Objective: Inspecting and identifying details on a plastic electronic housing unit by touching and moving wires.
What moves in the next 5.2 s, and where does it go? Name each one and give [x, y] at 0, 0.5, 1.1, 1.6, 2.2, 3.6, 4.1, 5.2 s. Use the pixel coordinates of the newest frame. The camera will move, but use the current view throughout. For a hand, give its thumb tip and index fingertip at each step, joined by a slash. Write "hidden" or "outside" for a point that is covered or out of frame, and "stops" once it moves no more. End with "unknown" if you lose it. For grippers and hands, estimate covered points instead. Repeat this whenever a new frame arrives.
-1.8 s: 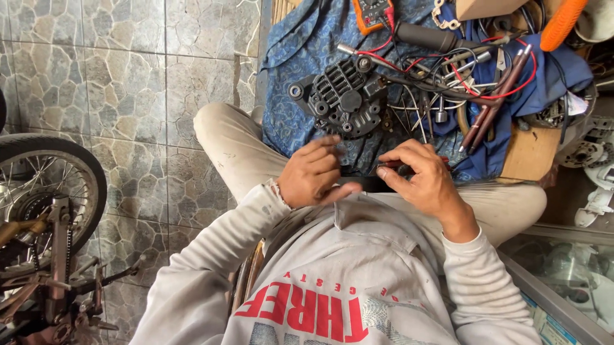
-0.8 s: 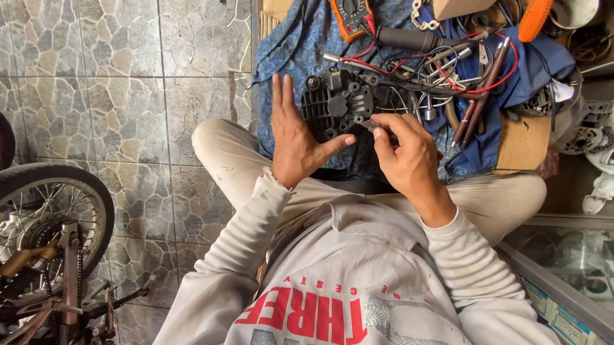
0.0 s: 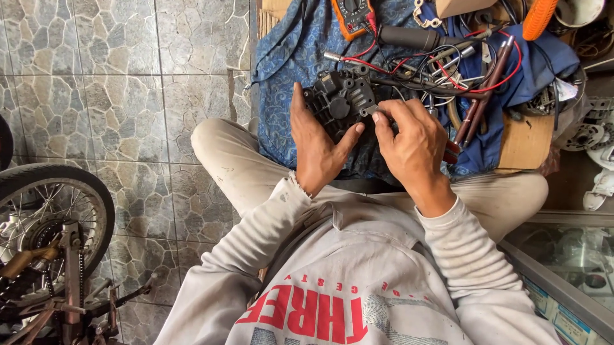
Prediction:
red-handled utility knife: [422, 137] [422, 136] [423, 134] [440, 96] [434, 86] [421, 85] stops
left hand: [362, 125]/[296, 82] [362, 115]/[296, 69] [363, 114]/[299, 69] [362, 118]/[312, 69] [347, 128]/[314, 51] [342, 130]/[330, 57] stops
right hand: [376, 117]/[379, 107] [374, 114]/[376, 106] [373, 113]/[376, 107] [377, 97]/[372, 98] [365, 114]/[367, 110] [356, 118]/[357, 115] stops

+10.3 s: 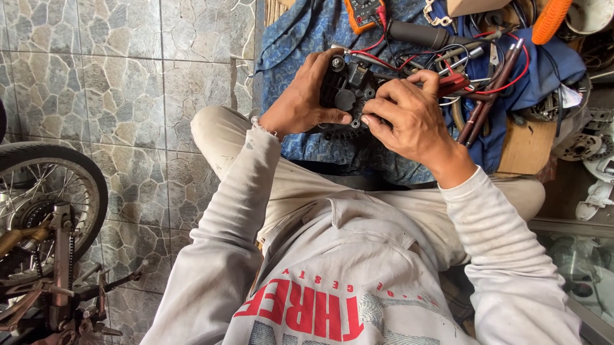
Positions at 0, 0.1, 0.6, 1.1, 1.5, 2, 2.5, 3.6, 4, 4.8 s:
red-handled utility knife: [440, 87] [440, 87] [440, 87] [440, 89] [440, 93] [442, 100] [441, 104] [443, 111] [448, 116] [449, 113]
left hand: [349, 127]/[343, 49] [348, 128]/[342, 50] [348, 128]/[344, 50] [347, 127]/[341, 50] [348, 125]/[341, 48] [349, 124]/[339, 50] [349, 123]/[334, 49] [354, 117]/[323, 53] [361, 109]/[317, 56] [358, 109]/[309, 63]
right hand: [365, 114]/[368, 112] [364, 114]/[367, 112] [364, 114]/[367, 112] [366, 116]/[368, 113] [366, 113]/[369, 111] [368, 112]/[370, 111] [368, 113]/[371, 111] [373, 110]/[376, 107] [374, 108]/[380, 104] [379, 102]/[384, 99]

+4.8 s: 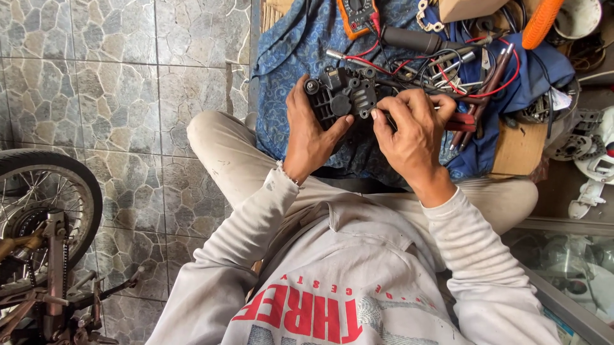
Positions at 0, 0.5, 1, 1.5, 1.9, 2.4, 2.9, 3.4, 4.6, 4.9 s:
black finned alternator housing: [342, 103] [343, 104] [346, 109] [346, 106] [347, 107] [346, 106] [349, 107] stops
red-handled utility knife: [443, 120] [445, 119] [450, 121] [446, 114] [446, 111] stops
left hand: [354, 115]/[306, 71] [354, 115]/[307, 73] [349, 129]/[307, 106] [353, 130]/[307, 112] [353, 129]/[308, 112] [358, 119]/[310, 65] [360, 117]/[345, 61] [362, 105]/[343, 71] [358, 91]/[342, 73] [359, 90]/[343, 72]
right hand: [374, 109]/[380, 106] [376, 104]/[382, 100] [378, 98]/[383, 87] [375, 86]/[377, 79] [375, 88]/[377, 81] [375, 87]/[377, 81] [374, 88]/[376, 82] stops

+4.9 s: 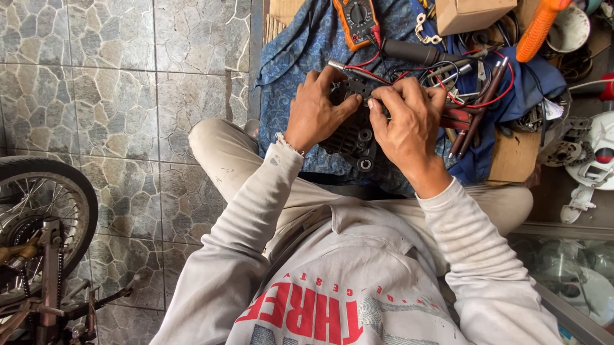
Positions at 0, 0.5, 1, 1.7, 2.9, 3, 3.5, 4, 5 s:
red-handled utility knife: [440, 116] [441, 115] [440, 116] [440, 116] [441, 112] [440, 109] [442, 107] [442, 102] [444, 103]

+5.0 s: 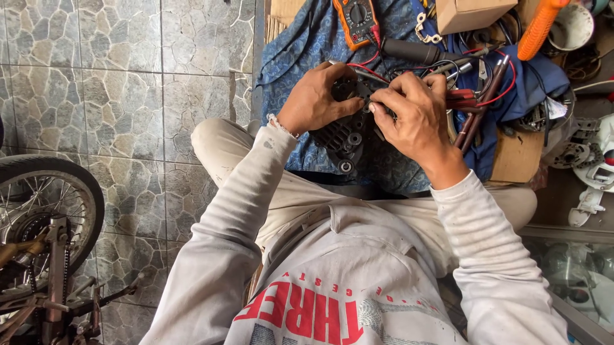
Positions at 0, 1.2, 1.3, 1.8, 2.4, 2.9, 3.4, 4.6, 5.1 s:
black finned alternator housing: [345, 121] [343, 120] [342, 119] [341, 120] [350, 108] stops
red-handled utility knife: [446, 100] [445, 99] [445, 98] [444, 97] [444, 98] [440, 99] [434, 103] [430, 111] [422, 111]
left hand: [358, 106]/[351, 77] [360, 108]/[359, 82] [360, 107]/[359, 81] [358, 99]/[358, 78] [366, 138]/[330, 74] [352, 143]/[345, 67] [348, 141]/[306, 68] [339, 150]/[327, 59] [347, 154]/[337, 58]
right hand: [373, 103]/[374, 100] [372, 106]/[373, 105] [371, 106]/[372, 104] [370, 107]/[372, 104] [372, 111]/[373, 107] [370, 114]/[369, 113] [364, 118]/[364, 114] [362, 121]/[361, 117] [354, 131]/[355, 130]

